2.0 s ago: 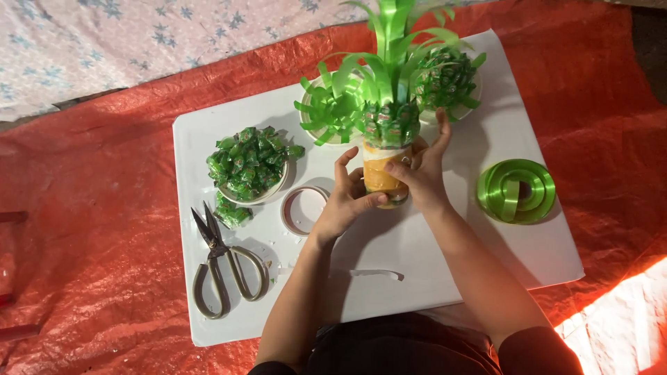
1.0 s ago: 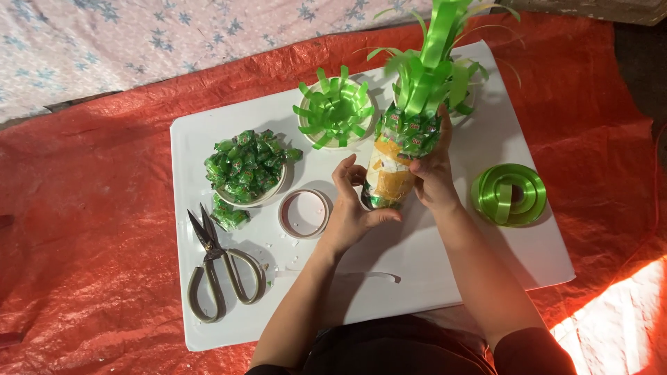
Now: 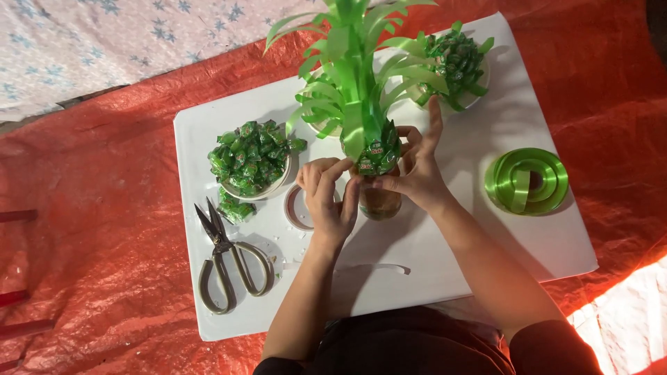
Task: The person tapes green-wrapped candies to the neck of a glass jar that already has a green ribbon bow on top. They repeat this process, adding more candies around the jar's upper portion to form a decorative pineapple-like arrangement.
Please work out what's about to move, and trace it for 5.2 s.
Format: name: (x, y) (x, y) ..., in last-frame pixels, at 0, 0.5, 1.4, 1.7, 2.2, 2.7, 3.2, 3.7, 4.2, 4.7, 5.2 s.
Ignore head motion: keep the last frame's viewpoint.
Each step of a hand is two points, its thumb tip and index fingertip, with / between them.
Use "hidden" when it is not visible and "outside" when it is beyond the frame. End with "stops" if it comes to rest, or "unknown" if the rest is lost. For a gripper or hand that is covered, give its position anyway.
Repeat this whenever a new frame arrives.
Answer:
glass jar decorated with green candies and ribbon leaves: (375, 154) (375, 156) (374, 148) (388, 139) (349, 123) (333, 150) (347, 127) (379, 134) (379, 143) (395, 133) (394, 128)
left hand: (361, 178)/(352, 161) (365, 178)/(353, 167) (338, 161)/(325, 149) (372, 193)/(351, 151) (355, 180)/(327, 142) (325, 201)/(337, 151) (374, 179)/(321, 146) (392, 176)/(351, 160) (378, 184)/(338, 149) (370, 186)/(339, 149) (371, 178)/(352, 148)
right hand: (373, 184)/(439, 104) (373, 187)/(436, 105) (355, 177)/(442, 110) (361, 162)/(449, 113) (433, 144)/(461, 99) (429, 205)/(445, 112) (375, 170)/(428, 98) (363, 172)/(428, 107) (396, 171)/(416, 122) (414, 157)/(424, 128) (404, 149)/(414, 126)

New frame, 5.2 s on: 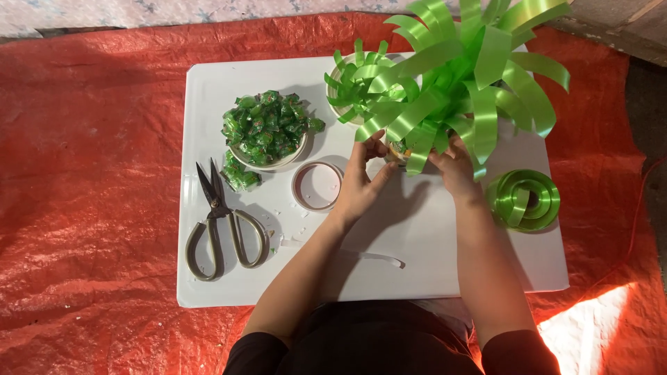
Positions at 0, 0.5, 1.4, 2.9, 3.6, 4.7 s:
glass jar decorated with green candies and ribbon leaves: (419, 125) (424, 124) (427, 123) (423, 125) (433, 121) (407, 118)
left hand: (394, 166)/(381, 133) (383, 167)/(375, 127) (415, 152)/(413, 155) (438, 138)/(433, 128) (428, 144)/(428, 142) (333, 137)/(341, 129)
right hand: (420, 148)/(431, 130) (421, 153)/(441, 126) (408, 157)/(450, 109) (441, 115)/(464, 95) (415, 153)/(480, 99) (412, 152)/(424, 139)

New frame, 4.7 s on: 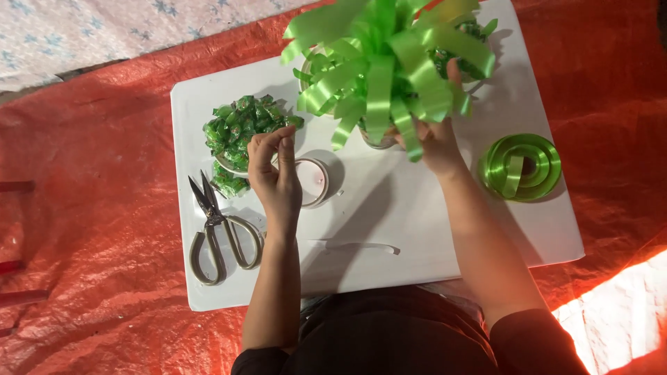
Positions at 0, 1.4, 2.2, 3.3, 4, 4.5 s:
glass jar decorated with green candies and ribbon leaves: (384, 102) (391, 115) stops
left hand: (285, 139)/(293, 130) (216, 158)/(231, 149) (289, 132)/(291, 124) (359, 188)/(344, 169) (340, 182)/(338, 179) (344, 185)/(342, 181)
right hand: (396, 137)/(408, 121) (403, 183)/(405, 189) (365, 210)/(365, 210) (353, 165)/(355, 163) (350, 172)/(353, 174) (351, 179)/(356, 180)

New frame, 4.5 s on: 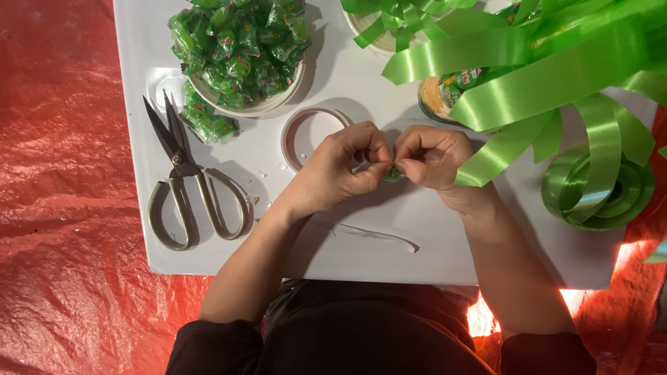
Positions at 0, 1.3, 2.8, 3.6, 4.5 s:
green-wrapped candy: (393, 172) (390, 170) (388, 160) (387, 157) (397, 147)
left hand: (389, 174)/(386, 168) (386, 171)/(383, 164) (379, 150)/(377, 154) (377, 140)/(379, 143) (363, 152)/(391, 134)
right hand: (396, 164)/(401, 165) (396, 163)/(400, 161) (398, 146)/(403, 153) (400, 140)/(402, 143) (411, 139)/(410, 149)

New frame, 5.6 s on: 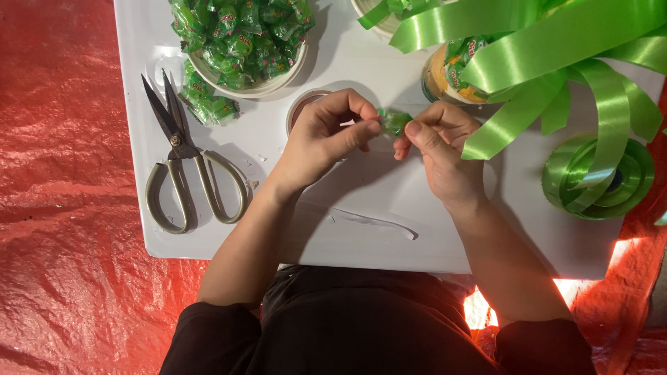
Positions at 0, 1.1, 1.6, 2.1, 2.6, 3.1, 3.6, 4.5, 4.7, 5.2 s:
green-wrapped candy: (393, 123) (403, 135) (405, 141) (399, 160) (402, 151) (404, 154) (382, 191) (384, 184) (381, 169) (365, 129)
left hand: (380, 127)/(378, 123) (384, 141)/(384, 142) (386, 142)/(384, 143) (383, 173)/(397, 186) (393, 158)/(385, 162) (386, 159)/(379, 168) (386, 200)/(383, 185) (385, 200)/(381, 174) (378, 170)/(376, 145) (359, 129)/(357, 88)
right hand: (409, 121)/(408, 133) (437, 118)/(422, 141) (426, 143)/(424, 142) (418, 153)/(421, 163) (422, 146)/(430, 161) (424, 143)/(428, 157) (397, 182)/(405, 194) (397, 165)/(415, 188) (454, 156)/(463, 170) (450, 112)/(452, 91)

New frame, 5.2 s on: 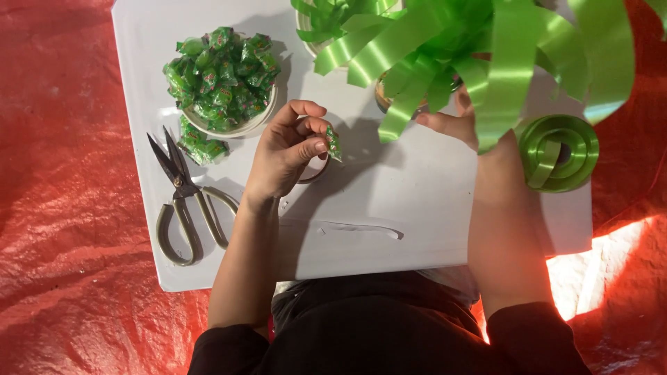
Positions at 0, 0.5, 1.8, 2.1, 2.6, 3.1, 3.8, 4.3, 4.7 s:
glass jar decorated with green candies and ribbon leaves: (417, 68) (414, 48) (456, 44) (455, 43) (452, 44) (451, 43) stops
green-wrapped candy: (332, 143) (324, 139) (442, 64) (446, 58) (445, 59) (443, 57) stops
left hand: (326, 143)/(320, 112) (316, 140)/(309, 121) (430, 71)/(427, 47) (434, 67)/(432, 45) (434, 68)/(432, 46) (434, 67)/(430, 48) (434, 66)/(427, 53) (433, 67)/(425, 52) (432, 65)/(422, 49)
right hand: (402, 118)/(402, 102) (419, 96)/(465, 38) (423, 96)/(454, 43) (422, 93)/(452, 44) stops

